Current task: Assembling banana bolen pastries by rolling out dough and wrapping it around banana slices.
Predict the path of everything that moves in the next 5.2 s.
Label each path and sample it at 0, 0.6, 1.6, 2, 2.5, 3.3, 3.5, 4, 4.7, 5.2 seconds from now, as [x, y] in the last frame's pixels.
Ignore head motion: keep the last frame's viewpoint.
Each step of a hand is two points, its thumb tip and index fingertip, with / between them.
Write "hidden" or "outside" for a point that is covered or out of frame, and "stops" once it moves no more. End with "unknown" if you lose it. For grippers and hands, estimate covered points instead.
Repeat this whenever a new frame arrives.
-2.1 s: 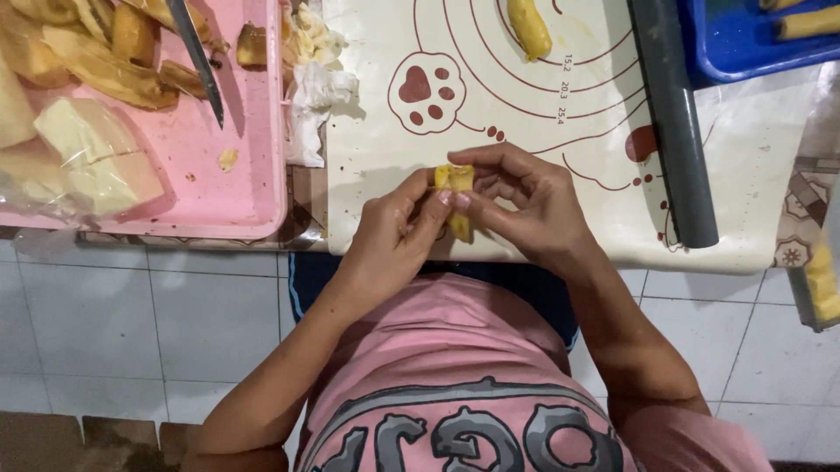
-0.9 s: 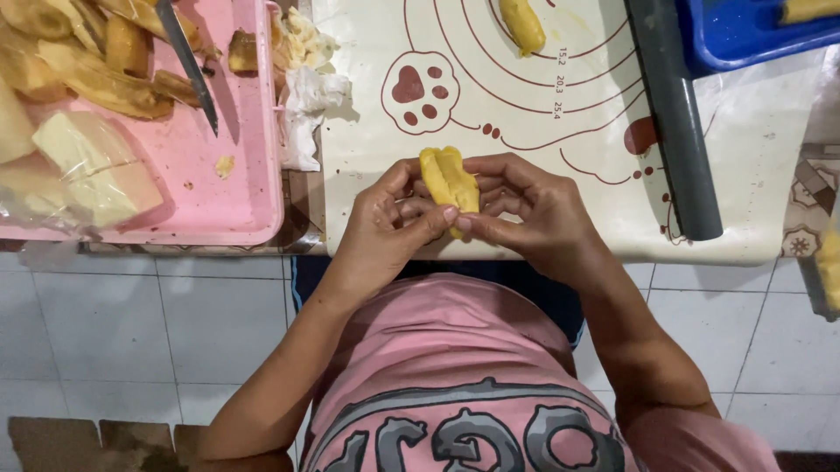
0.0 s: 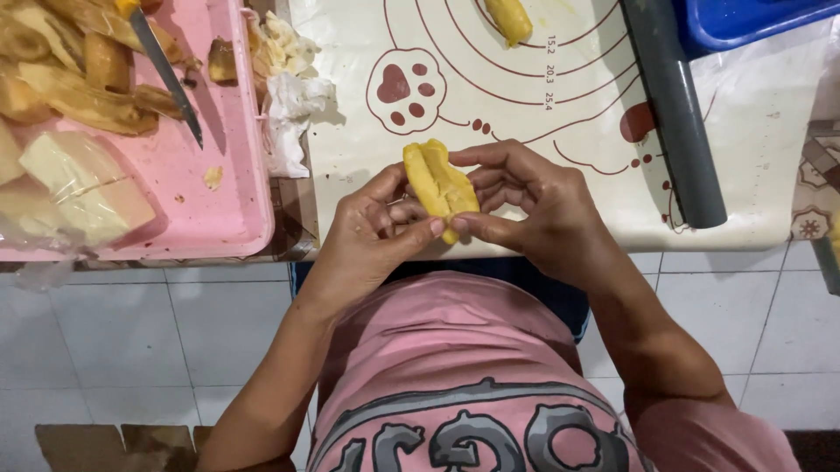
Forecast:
yellow dough sheet: [440, 186] [439, 185] [450, 192] [448, 192] [450, 190] [457, 185] [454, 196] [456, 202] [467, 204] [466, 207]
left hand: [449, 227]/[440, 159] [450, 223]/[440, 156] [454, 232]/[446, 164] [451, 218]/[441, 172] [443, 210]/[439, 186] [458, 220]/[450, 190] [461, 210]/[441, 177] [457, 215]/[441, 179] [443, 191]/[434, 178] [449, 201]/[439, 180]
right hand: [458, 224]/[458, 157] [458, 206]/[455, 159] [465, 194]/[462, 150] [461, 204]/[463, 155] [453, 219]/[454, 173] [465, 210]/[473, 168] [462, 221]/[465, 178] [462, 223]/[460, 180] [458, 204]/[458, 183] [460, 204]/[460, 185]

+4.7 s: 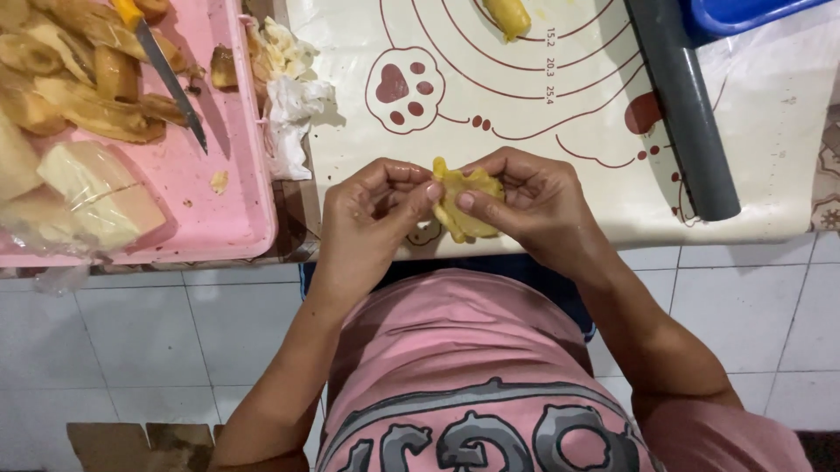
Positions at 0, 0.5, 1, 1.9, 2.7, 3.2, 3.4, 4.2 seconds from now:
yellow dough sheet: [465, 202] [464, 205] [457, 187] [436, 205] [443, 202] [450, 202] [458, 205] [466, 198]
left hand: [440, 189]/[431, 176] [446, 199]/[436, 178] [453, 207]/[440, 171] [445, 207]/[437, 185] [435, 194]/[444, 183] [456, 218]/[439, 180] [455, 225]/[447, 205] [455, 239]/[454, 198]
right hand: [456, 202]/[455, 181] [457, 202]/[457, 183] [454, 205]/[457, 166] [461, 180]/[449, 182] [457, 181]/[453, 180] [449, 184]/[453, 174] [454, 197]/[456, 167] [463, 210]/[468, 143]

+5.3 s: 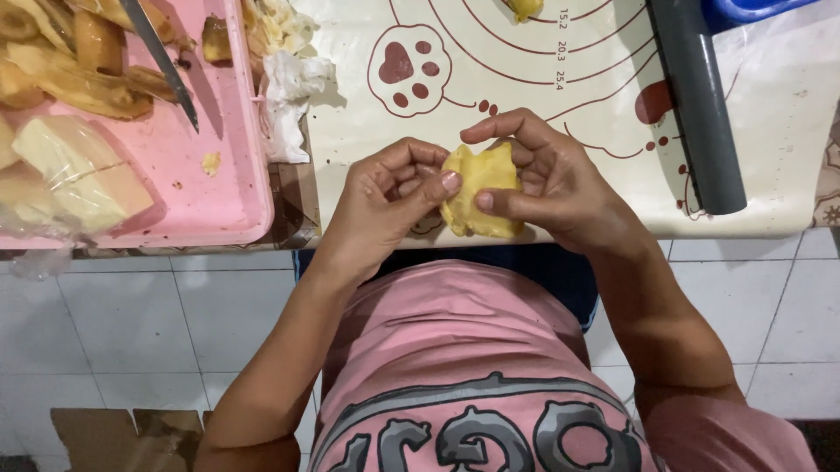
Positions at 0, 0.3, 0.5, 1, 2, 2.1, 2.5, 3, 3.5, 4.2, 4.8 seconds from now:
yellow dough sheet: [480, 189] [487, 172] [488, 165] [497, 125] [486, 114] [486, 114] [492, 124] stops
gray rolling pin: [692, 75] [692, 75] [692, 75] [692, 75] [692, 75] [692, 75] [692, 75] [699, 65] [666, 92] [538, 117] [546, 144]
left hand: [455, 179]/[450, 170] [461, 153]/[458, 158] [474, 158]/[466, 149] [471, 115]/[465, 121] [461, 170]/[458, 149] [465, 171]/[465, 146] [460, 140]/[480, 110] [459, 102]/[472, 59] outside [474, 90]/[475, 32] [487, 176]/[481, 104]
right hand: [477, 203]/[468, 142] [486, 179]/[479, 125] [489, 172]/[483, 120] [493, 139]/[505, 95] [509, 135]/[508, 125] [514, 133]/[515, 122] [597, 116]/[590, 96] [674, 93]/[680, 56] [649, 125]/[703, 64] [540, 125]/[525, 78] [523, 193]/[535, 134]

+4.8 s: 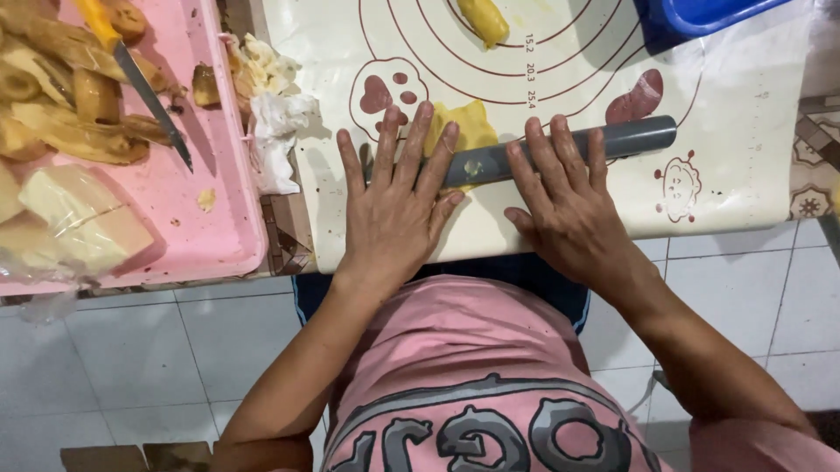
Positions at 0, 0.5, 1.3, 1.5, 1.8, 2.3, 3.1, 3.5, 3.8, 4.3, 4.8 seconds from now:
gray rolling pin: [520, 157] [522, 182] [496, 128] [496, 106] [492, 91] [471, 97] [462, 151] [468, 175] [467, 184] [470, 207] [457, 149]
left hand: [468, 190]/[455, 124] [443, 221]/[454, 185] [445, 150]/[407, 73] [442, 103]/[395, 22] [436, 77]/[410, 1] [420, 139]/[405, 63] [459, 203]/[444, 130] [470, 254]/[456, 188] [456, 252]/[454, 196] [433, 221]/[449, 191] [425, 169]/[424, 121]
right hand: [505, 204]/[510, 148] [530, 210]/[522, 180] [501, 137]/[496, 76] [499, 95]/[495, 32] [501, 65]/[503, 6] [487, 118]/[500, 73] [498, 183]/[485, 135] [515, 219]/[500, 184] [510, 198]/[507, 155] [530, 207]/[512, 187] [514, 154]/[499, 116]

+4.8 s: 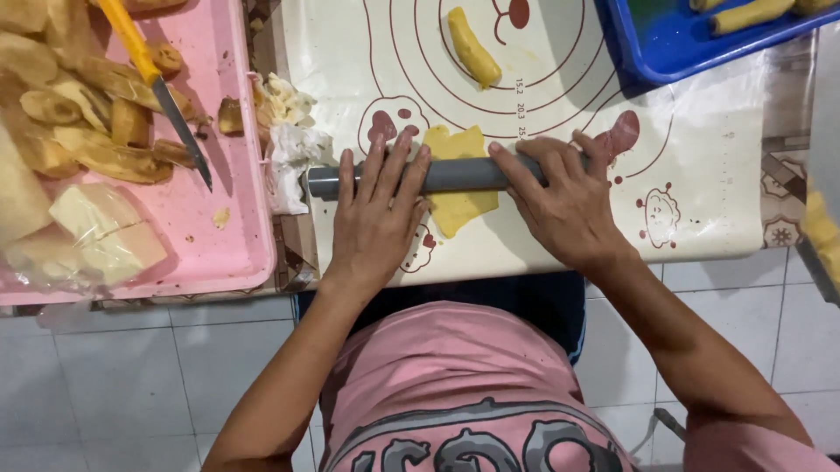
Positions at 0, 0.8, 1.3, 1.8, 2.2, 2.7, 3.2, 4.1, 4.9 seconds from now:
gray rolling pin: [457, 174] [456, 127] [463, 155] [472, 182] [478, 204] [477, 209] [455, 154] [462, 156] [462, 191]
left hand: [428, 192]/[428, 149] [436, 137]/[409, 58] [452, 188]/[432, 105] [471, 235]/[452, 163] [475, 273]/[461, 207] [444, 241]/[457, 201] [399, 179]/[420, 141] [434, 206]/[424, 143] [430, 226]/[437, 184]
right hand: [509, 180]/[494, 146] [492, 133]/[498, 71] [501, 163]/[502, 112] [516, 206]/[512, 151] [521, 249]/[524, 198] [519, 227]/[518, 185] [516, 168]/[499, 126] [532, 164]/[500, 138] [509, 203]/[503, 166]

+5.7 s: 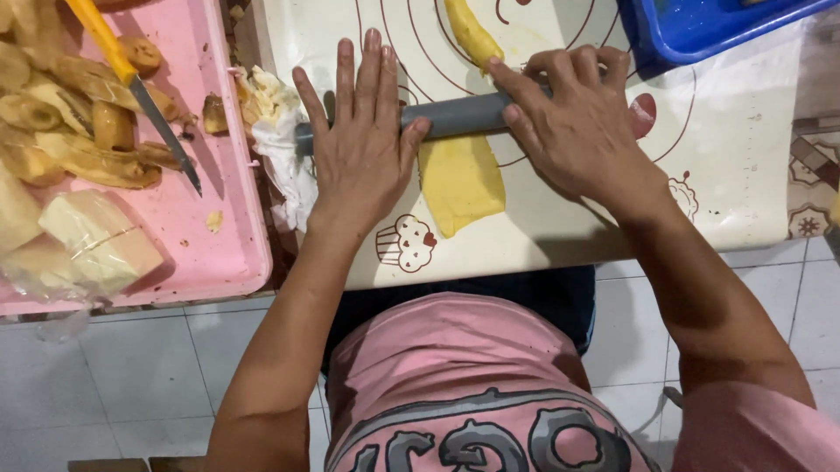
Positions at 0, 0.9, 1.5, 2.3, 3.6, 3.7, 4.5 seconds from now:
gray rolling pin: [454, 118] [467, 139] [479, 188] [485, 219] [342, 106] stops
left hand: [426, 115]/[389, 47] [442, 124]/[435, 63] [463, 232]/[455, 173] [469, 290]/[461, 236] [332, 144]/[321, 111] [382, 169]/[369, 127] [445, 206]/[438, 203]
right hand: [508, 105]/[494, 61] [517, 142]/[514, 107] [533, 207]/[522, 164] [537, 250]/[548, 199] [502, 228]/[489, 210] [500, 224]/[490, 210] [492, 207]/[492, 193]

